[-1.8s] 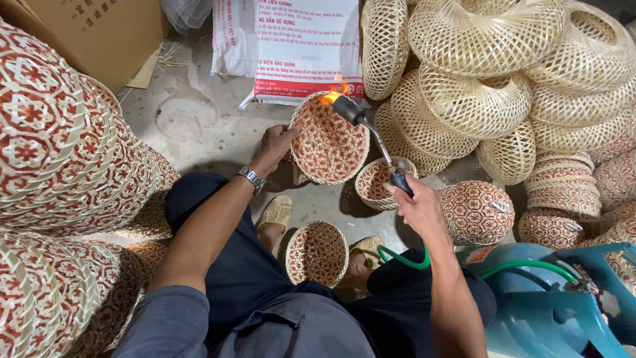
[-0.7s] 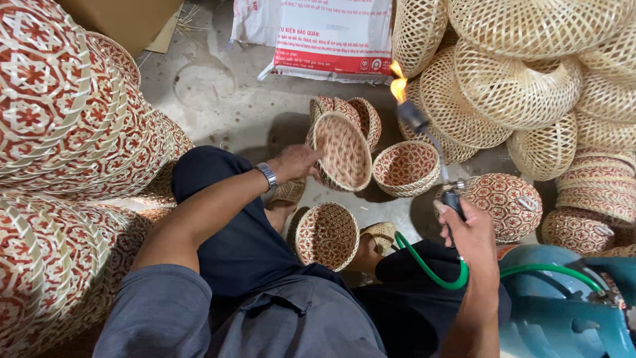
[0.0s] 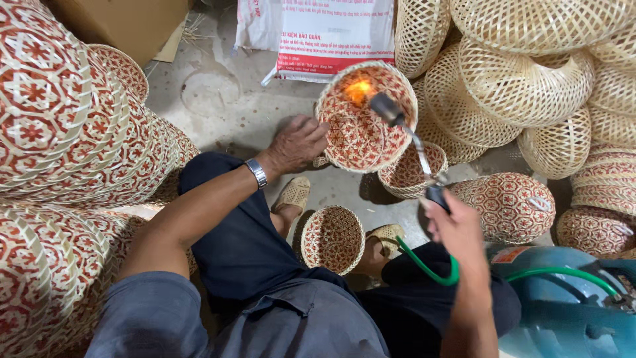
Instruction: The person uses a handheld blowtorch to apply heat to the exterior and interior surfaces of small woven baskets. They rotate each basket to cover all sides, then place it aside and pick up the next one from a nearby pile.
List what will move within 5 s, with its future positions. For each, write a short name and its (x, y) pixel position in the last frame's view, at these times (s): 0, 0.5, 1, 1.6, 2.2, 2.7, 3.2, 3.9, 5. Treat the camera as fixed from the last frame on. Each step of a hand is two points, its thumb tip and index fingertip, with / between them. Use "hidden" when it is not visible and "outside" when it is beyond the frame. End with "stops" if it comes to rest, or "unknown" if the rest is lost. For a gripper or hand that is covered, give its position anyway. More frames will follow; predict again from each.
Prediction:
gas blowtorch with green hose: (421, 157) (421, 165) (397, 167) (484, 152) (500, 153) (520, 157) (539, 160) (539, 162) (550, 162)
small red-patterned woven basket: (367, 117) (337, 108) (319, 88) (427, 146) (545, 179) (547, 191) (540, 191) (534, 189) (527, 195)
left hand: (319, 148)/(320, 137) (315, 106)/(310, 100) (283, 90)/(298, 93) (370, 134)/(379, 132) (480, 164)/(495, 167) (505, 223)/(528, 188) (528, 221)/(536, 196) (492, 199)/(528, 191) (348, 240)/(339, 225)
right hand: (426, 205)/(424, 193) (435, 217)/(432, 222) (417, 218)/(411, 211) (465, 205)/(459, 209) (479, 209)/(476, 201) (494, 209)/(490, 204) (504, 210)/(500, 209) (504, 210)/(500, 208) (502, 202)/(495, 207)

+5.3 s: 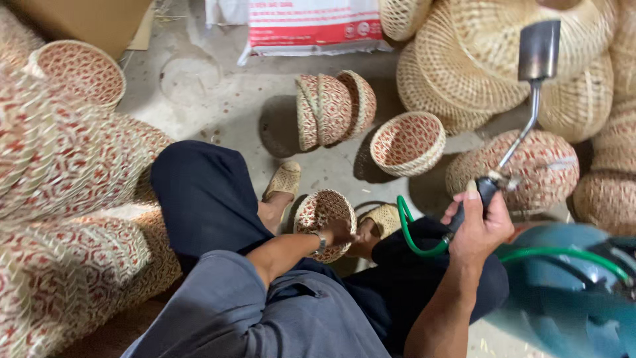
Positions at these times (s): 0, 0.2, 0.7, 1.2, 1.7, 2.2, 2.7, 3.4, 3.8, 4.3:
gas blowtorch with green hose: (524, 134) (517, 137) (463, 138) (389, 148) (380, 138) (343, 145) (349, 125) (371, 107) (335, 115) (380, 131)
small red-patterned woven basket: (325, 226) (330, 216) (318, 111) (264, 52) (237, 29) (259, 25) (245, 24) (226, 53) (251, 51) (250, 45)
left hand: (359, 239)/(343, 239) (359, 231)/(350, 228) (316, 90)/(326, 85) (218, 16)/(237, 33) (192, 23)/(224, 11) (216, 36)/(237, 26) (201, 23)/(225, 26) (229, 27)/(228, 56) (231, 35)/(240, 60) (218, 33)/(236, 32)
right hand: (473, 191)/(471, 189) (471, 195)/(468, 197) (446, 199)/(441, 203) (399, 207)/(397, 215) (382, 192)/(380, 201) (353, 198)/(354, 200) (359, 186)/(357, 190) (377, 157)/(378, 159) (347, 165)/(349, 165) (394, 178)/(389, 177)

